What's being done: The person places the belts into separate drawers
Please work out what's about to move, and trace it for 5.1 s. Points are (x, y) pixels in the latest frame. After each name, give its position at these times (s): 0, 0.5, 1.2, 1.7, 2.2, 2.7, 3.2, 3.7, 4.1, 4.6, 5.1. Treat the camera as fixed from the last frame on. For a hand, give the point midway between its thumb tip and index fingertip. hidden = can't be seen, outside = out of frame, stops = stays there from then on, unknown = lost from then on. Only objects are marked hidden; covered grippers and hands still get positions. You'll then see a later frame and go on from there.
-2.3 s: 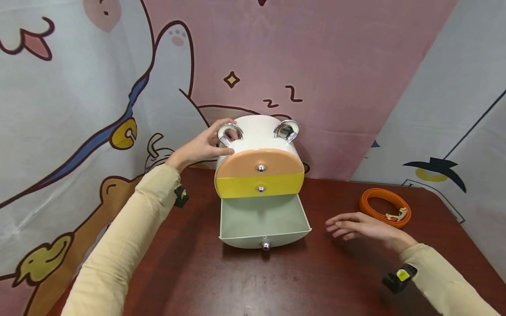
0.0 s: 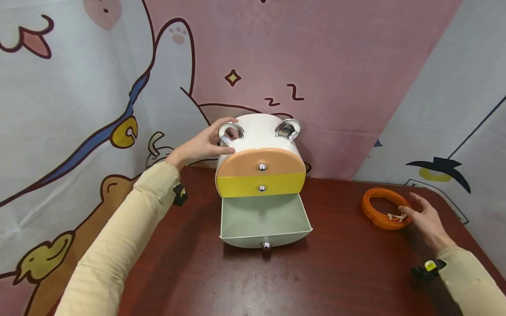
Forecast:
coiled orange belt: (387, 208) (386, 208) (375, 214) (368, 215) (357, 215) (348, 214) (346, 210) (340, 208) (333, 208) (328, 208) (320, 210)
right hand: (414, 199) (408, 204) (393, 202) (385, 202) (373, 201) (365, 201) (362, 195) (354, 192) (347, 191) (341, 192) (332, 194)

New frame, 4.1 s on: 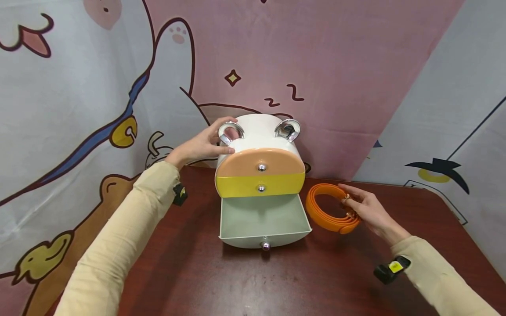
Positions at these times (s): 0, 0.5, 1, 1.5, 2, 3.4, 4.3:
coiled orange belt: (333, 208) (327, 209) (319, 211) (311, 213) (301, 214) (277, 218) (266, 215)
right hand: (347, 192) (340, 193) (332, 194) (323, 195) (312, 197) (286, 202) (280, 202)

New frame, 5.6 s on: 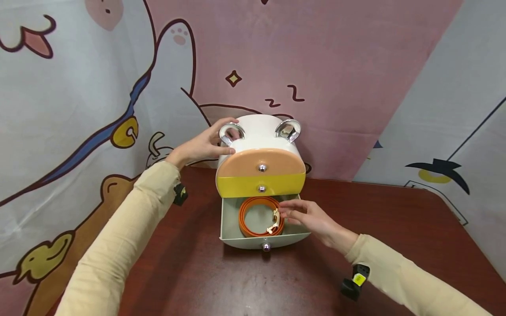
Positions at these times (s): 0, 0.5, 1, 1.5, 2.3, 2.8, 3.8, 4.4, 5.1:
coiled orange belt: (261, 217) (261, 217) (261, 217) (261, 217) (261, 217) (261, 215) (261, 208) (260, 205) (260, 204)
pale green drawer: (265, 223) (265, 223) (265, 223) (265, 223) (265, 224) (265, 223) (265, 217) (263, 214) (263, 211)
right hand: (289, 211) (287, 223) (280, 242) (274, 256) (269, 254) (267, 250) (268, 240) (267, 233) (266, 228)

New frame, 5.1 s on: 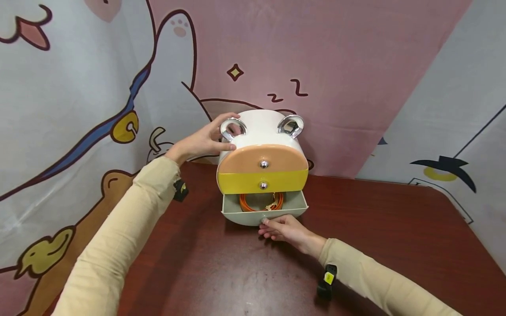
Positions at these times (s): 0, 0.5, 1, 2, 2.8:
right hand: (268, 226) (267, 222) (267, 218) (264, 207) (264, 205)

